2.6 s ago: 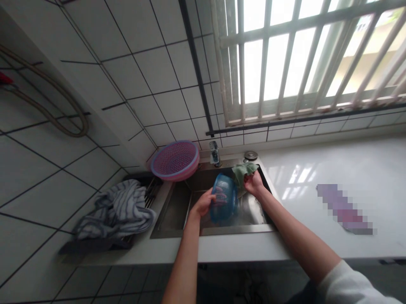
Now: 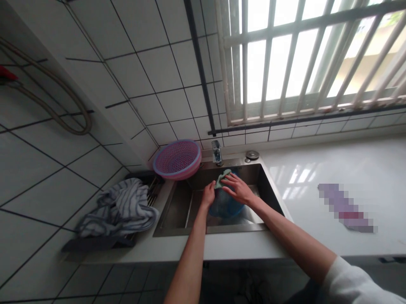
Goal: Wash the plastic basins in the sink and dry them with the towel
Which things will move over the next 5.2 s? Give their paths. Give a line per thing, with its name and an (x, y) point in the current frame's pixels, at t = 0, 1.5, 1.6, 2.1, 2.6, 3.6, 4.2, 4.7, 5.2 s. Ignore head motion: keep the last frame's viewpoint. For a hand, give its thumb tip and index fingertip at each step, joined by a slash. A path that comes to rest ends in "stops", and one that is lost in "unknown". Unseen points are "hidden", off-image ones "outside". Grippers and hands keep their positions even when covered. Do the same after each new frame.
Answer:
small green dishcloth: (223, 178) (221, 178) (218, 189) (229, 174) (217, 185) (220, 179) (220, 181) (221, 179) (224, 180)
left hand: (214, 181)/(218, 187) (205, 179)/(208, 192) (207, 179)/(210, 192) (213, 179)/(216, 188) (207, 179)/(212, 189) (211, 179)/(213, 188) (202, 178)/(207, 190) unknown
right hand: (224, 188)/(221, 180) (220, 195)/(217, 185) (215, 208)/(213, 199) (227, 184)/(226, 177) (216, 203)/(213, 191) (224, 187)/(220, 179) (219, 198)/(214, 187) (219, 197)/(216, 189) (220, 196)/(216, 185)

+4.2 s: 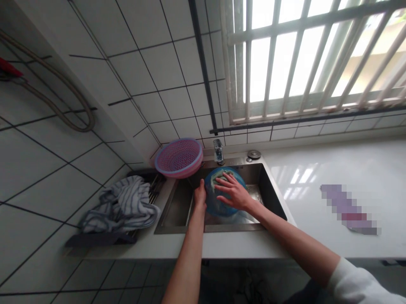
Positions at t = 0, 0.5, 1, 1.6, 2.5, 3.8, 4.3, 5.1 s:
right hand: (220, 197)/(215, 186) (220, 195)/(217, 188) (221, 195)/(217, 184) (224, 189)/(220, 180) (225, 187)/(220, 178) (227, 185)/(222, 183) (229, 181)/(225, 180) (221, 192)/(217, 192)

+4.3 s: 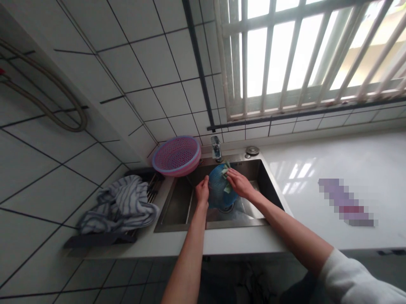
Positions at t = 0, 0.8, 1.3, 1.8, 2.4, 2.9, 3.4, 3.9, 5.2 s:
small green dishcloth: (226, 177) (217, 179) (223, 180) (226, 177) (229, 176) (232, 175) (237, 174) (230, 171) (220, 179)
right hand: (226, 179)/(222, 178) (219, 190)/(215, 190) (218, 192)/(214, 193) (221, 189)/(218, 191) (228, 178)/(224, 180) (231, 174)/(226, 177) (234, 172)/(232, 177) (229, 177)/(224, 170) (220, 191)/(214, 185)

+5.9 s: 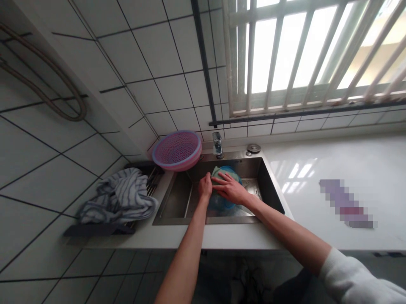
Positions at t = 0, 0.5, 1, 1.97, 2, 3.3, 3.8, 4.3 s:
small green dishcloth: (219, 176) (219, 175) (217, 177) (221, 176) (220, 176) (224, 173) (220, 177) (228, 170)
left hand: (209, 172)/(214, 178) (206, 169)/(211, 178) (211, 171)/(213, 182) (210, 171)/(214, 180) (210, 171)/(214, 180) (206, 171)/(209, 181) (201, 172)/(204, 181) (206, 172)/(211, 181)
right hand: (219, 191)/(210, 187) (219, 192)/(209, 188) (220, 187)/(213, 180) (219, 186)/(213, 179) (217, 189)/(210, 183) (220, 185)/(213, 180) (213, 197)/(206, 188) (229, 174)/(226, 166)

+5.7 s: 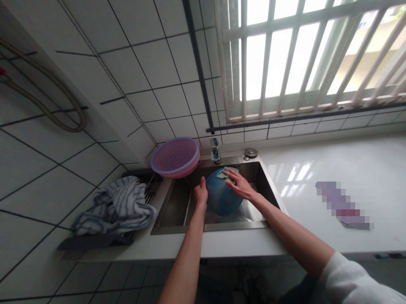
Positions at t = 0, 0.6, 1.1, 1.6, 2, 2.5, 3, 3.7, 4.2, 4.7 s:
small green dishcloth: (226, 174) (225, 175) (231, 172) (228, 174) (221, 179) (227, 176) (230, 173) (216, 181) (220, 181) (221, 183)
left hand: (203, 176)/(208, 188) (202, 176)/(206, 189) (206, 177)/(209, 187) (212, 176)/(214, 187) (206, 180)/(211, 185) (207, 177)/(210, 187) (202, 176)/(208, 187) (205, 176)/(211, 185) (203, 181)/(206, 180) (206, 177)/(210, 189)
right hand: (226, 181)/(224, 171) (224, 184)/(221, 173) (224, 185)/(222, 173) (229, 179)/(225, 172) (217, 196)/(212, 185) (218, 191)/(214, 182) (220, 188)/(219, 172) (217, 195)/(210, 191) (221, 188)/(217, 178) (223, 184)/(218, 177)

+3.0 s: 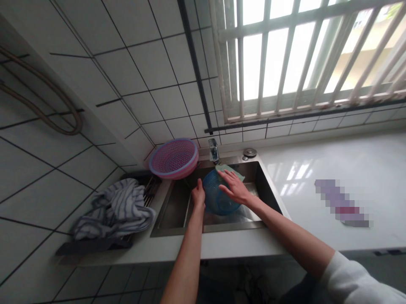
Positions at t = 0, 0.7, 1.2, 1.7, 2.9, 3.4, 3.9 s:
small green dishcloth: (228, 173) (215, 182) (219, 182) (220, 184) (226, 178) (223, 180) (218, 184)
right hand: (219, 188)/(217, 173) (216, 196)/(209, 192) (220, 189)/(216, 179) (222, 185)/(216, 178) (230, 175)/(225, 169) (227, 179)/(222, 171) (220, 189)/(213, 182)

